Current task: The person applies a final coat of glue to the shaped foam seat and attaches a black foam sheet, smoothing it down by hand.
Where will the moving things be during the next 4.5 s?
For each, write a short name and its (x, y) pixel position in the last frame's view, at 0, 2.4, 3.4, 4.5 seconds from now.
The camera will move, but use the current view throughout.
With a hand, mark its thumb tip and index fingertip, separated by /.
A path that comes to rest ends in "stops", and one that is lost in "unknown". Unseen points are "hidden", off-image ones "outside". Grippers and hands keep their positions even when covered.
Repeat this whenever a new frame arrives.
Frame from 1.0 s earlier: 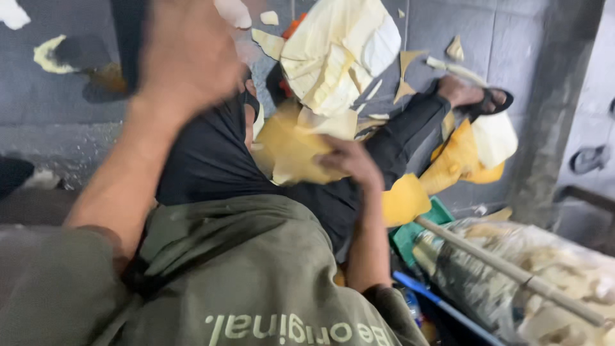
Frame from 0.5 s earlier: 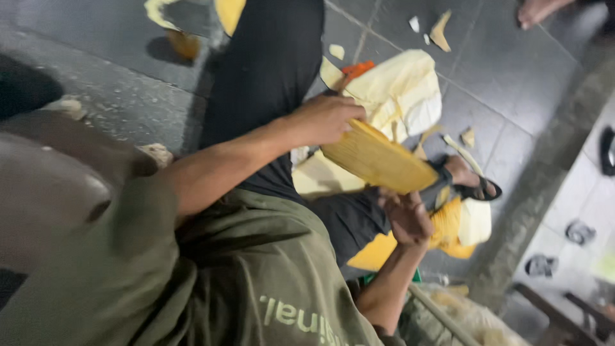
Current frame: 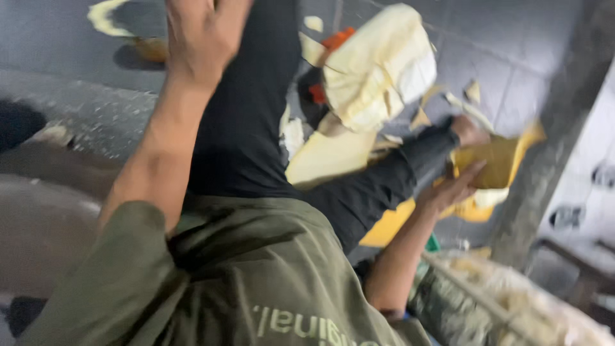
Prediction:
ribbed yellow-orange foam piece: (495, 161) (463, 220) stops
black foam sheet: hidden (425, 287) (353, 204) hidden
curved tan foam piece with white edge: hidden outside hidden (465, 34)
left hand: outside/(232, 21) outside unknown
right hand: (473, 165)/(479, 162) (418, 296)/(418, 307) (398, 236)/(399, 213) unknown

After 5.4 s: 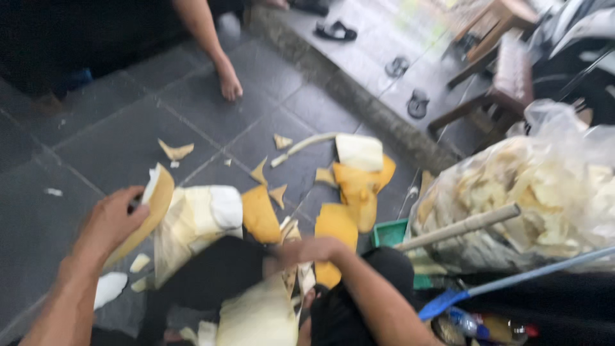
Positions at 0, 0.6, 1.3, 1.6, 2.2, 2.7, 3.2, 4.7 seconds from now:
black foam sheet: (211, 277) (299, 141) (266, 178) (250, 208) (233, 259) (252, 233) (288, 155) (296, 153)
curved tan foam piece with white edge: (146, 216) (154, 218) (158, 218) (152, 224) (157, 221) stops
left hand: (149, 210)/(146, 194) (155, 212)/(154, 200) (160, 211)/(159, 198) (158, 211)/(157, 200) stops
right hand: (287, 261)/(272, 246) (306, 192)/(300, 181) (303, 189)/(300, 196) (297, 213)/(292, 213) (288, 238)/(283, 240) (296, 228)/(295, 218) (305, 207)/(294, 188) (309, 204)/(297, 181)

